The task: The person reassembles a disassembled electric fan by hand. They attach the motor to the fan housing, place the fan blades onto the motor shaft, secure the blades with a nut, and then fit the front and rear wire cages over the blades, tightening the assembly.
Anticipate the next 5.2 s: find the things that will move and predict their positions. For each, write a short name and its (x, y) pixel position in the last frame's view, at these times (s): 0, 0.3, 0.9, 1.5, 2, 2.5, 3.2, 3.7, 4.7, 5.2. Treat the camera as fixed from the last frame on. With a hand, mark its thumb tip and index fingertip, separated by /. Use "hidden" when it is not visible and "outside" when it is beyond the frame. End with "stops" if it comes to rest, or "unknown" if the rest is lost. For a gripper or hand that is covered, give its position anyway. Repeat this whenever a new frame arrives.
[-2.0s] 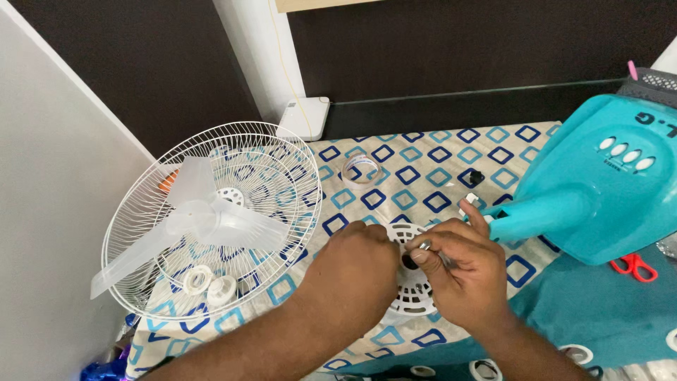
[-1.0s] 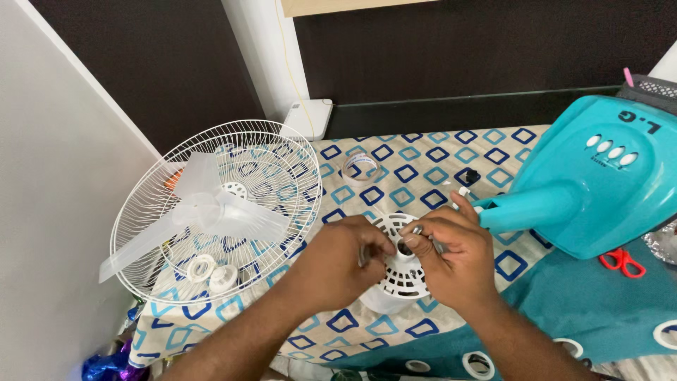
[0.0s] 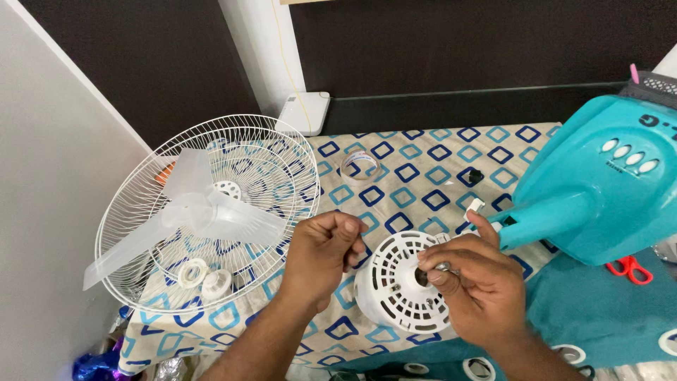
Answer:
teal fan stand with white motor: (553, 214) (555, 213) (553, 214) (555, 213) (553, 207) (540, 204) (545, 204) (544, 204) (540, 207) (546, 206)
small metal screw: (357, 230) (389, 223) hidden hidden hidden hidden hidden hidden hidden hidden
left hand: (355, 218)/(366, 234) (391, 229)/(400, 222) (401, 277)/(409, 275) (411, 272)/(416, 267) (404, 246)/(402, 220) (397, 238)/(410, 227) (392, 228)/(387, 221) (384, 224)/(395, 217) (384, 216)/(378, 206) (388, 212)/(384, 204)
right hand: (428, 269)/(426, 265) (433, 284)/(434, 277) (428, 302)/(429, 294) (430, 295)/(431, 290) (418, 258)/(418, 255) (404, 243)/(406, 241) (401, 221)/(402, 220) (401, 215)/(402, 217) (396, 208)/(397, 210) (397, 208)/(400, 209)

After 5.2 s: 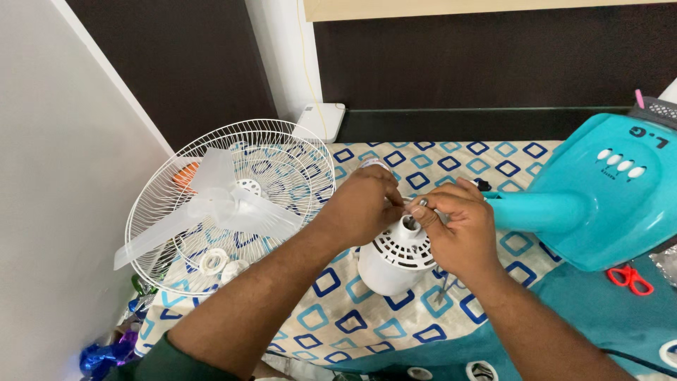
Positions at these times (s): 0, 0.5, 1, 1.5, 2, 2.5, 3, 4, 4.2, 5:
teal fan stand with white motor: (548, 212) (549, 211) (546, 212) (547, 215) (541, 212) (551, 216) (554, 216) (570, 215) (574, 220) (550, 206)
left hand: (401, 213)/(397, 206) (401, 210)/(405, 199) (402, 219)/(406, 213) (406, 216)/(398, 210) (397, 222)/(390, 215) (417, 241)/(412, 230) (420, 230)/(417, 223) (407, 211)/(408, 200) (407, 210)/(409, 197) (411, 183)/(412, 178)
right hand: (410, 209)/(412, 210) (412, 205)/(414, 207) (409, 210)/(413, 213) (413, 210)/(415, 211) (406, 215)/(408, 214) (408, 215)/(411, 215) (413, 232)/(416, 219) (408, 207)/(401, 199) (405, 205)/(403, 201) (519, 230)/(484, 243)

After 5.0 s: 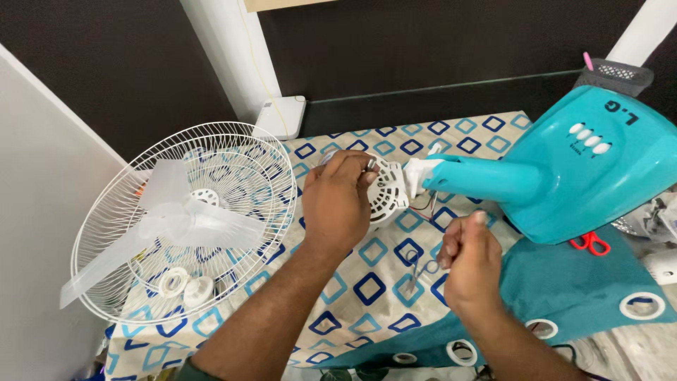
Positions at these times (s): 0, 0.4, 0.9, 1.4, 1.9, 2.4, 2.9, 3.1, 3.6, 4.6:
teal fan stand with white motor: (513, 182) (509, 180) (500, 158) (489, 158) (488, 158) (495, 165) (501, 177) (502, 181) (497, 192) (490, 192)
left hand: (372, 174)/(372, 168) (365, 172)/(365, 169) (352, 143)/(352, 147) (354, 143)/(356, 142) (359, 151)/(349, 138) (383, 206)/(318, 151) (378, 237)/(341, 189) (368, 260)/(339, 209) (330, 230)/(349, 238) (322, 216)/(340, 218)
right hand: (487, 208)/(455, 224) (542, 164)/(499, 178) (516, 143)/(499, 159) (508, 142)/(489, 164) (507, 145)/(487, 164) (513, 150)/(487, 164) (519, 164)/(487, 171) (522, 169)/(486, 174) (510, 185)/(491, 178) (490, 185)/(481, 180)

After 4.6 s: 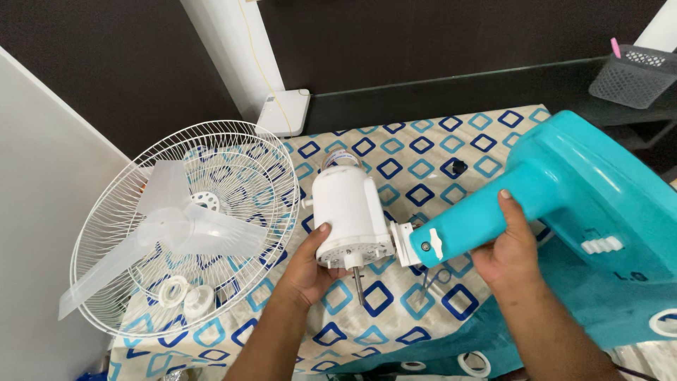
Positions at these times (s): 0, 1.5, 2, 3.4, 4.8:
teal fan stand with white motor: (506, 201) (506, 186) (500, 187) (501, 187) (504, 179)
left hand: (326, 225)/(344, 225) (332, 212)/(349, 218) (338, 212)/(356, 220) (362, 250)/(350, 225) (353, 246)/(337, 233)
right hand: (506, 194)/(494, 186) (457, 226)/(431, 226) (413, 231)/(411, 233) (426, 243)/(419, 236) (440, 219)/(437, 208)

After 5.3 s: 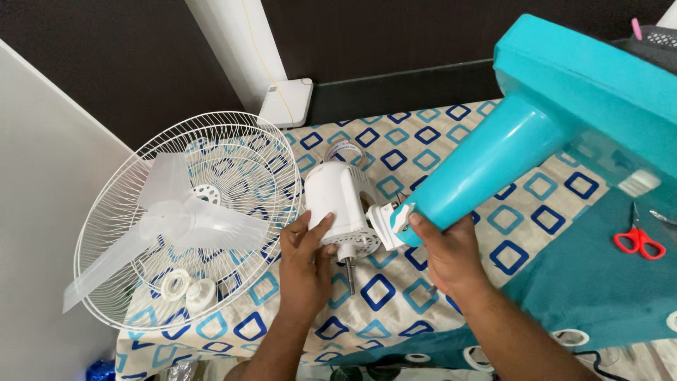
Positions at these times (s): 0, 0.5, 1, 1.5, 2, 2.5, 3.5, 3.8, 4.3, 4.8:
teal fan stand with white motor: (502, 150) (501, 155) (506, 178) (508, 183) stops
left hand: (330, 242)/(333, 216) (339, 244)/(343, 221) (348, 238)/(356, 211) (349, 238)/(355, 207) (351, 233)/(349, 205) (351, 234)/(348, 203) stops
right hand: (414, 217)/(423, 200) (416, 201)/(433, 186) (439, 212)/(433, 201) (447, 213)/(436, 208) (447, 236)/(466, 224) (443, 241)/(456, 230) (443, 246)/(453, 233) stops

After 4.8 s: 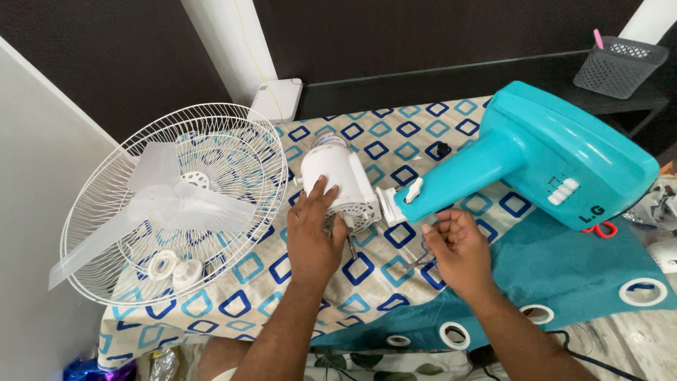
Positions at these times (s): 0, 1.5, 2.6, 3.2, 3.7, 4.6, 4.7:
small metal scissors: (420, 260) (420, 260) (434, 271) (307, 260) (297, 261) stops
left hand: (338, 219)/(336, 190) (346, 285)/(344, 276) (424, 281)/(423, 276) (309, 273)/(305, 272) (305, 278)/(291, 260) (397, 302)/(389, 278) (395, 297)/(389, 278)
right hand: (425, 229)/(434, 219) (438, 251)/(444, 242) (440, 278)/(448, 266) (437, 273)/(447, 255) (476, 253)/(474, 233) (402, 276)/(396, 282) (401, 276)/(395, 283)

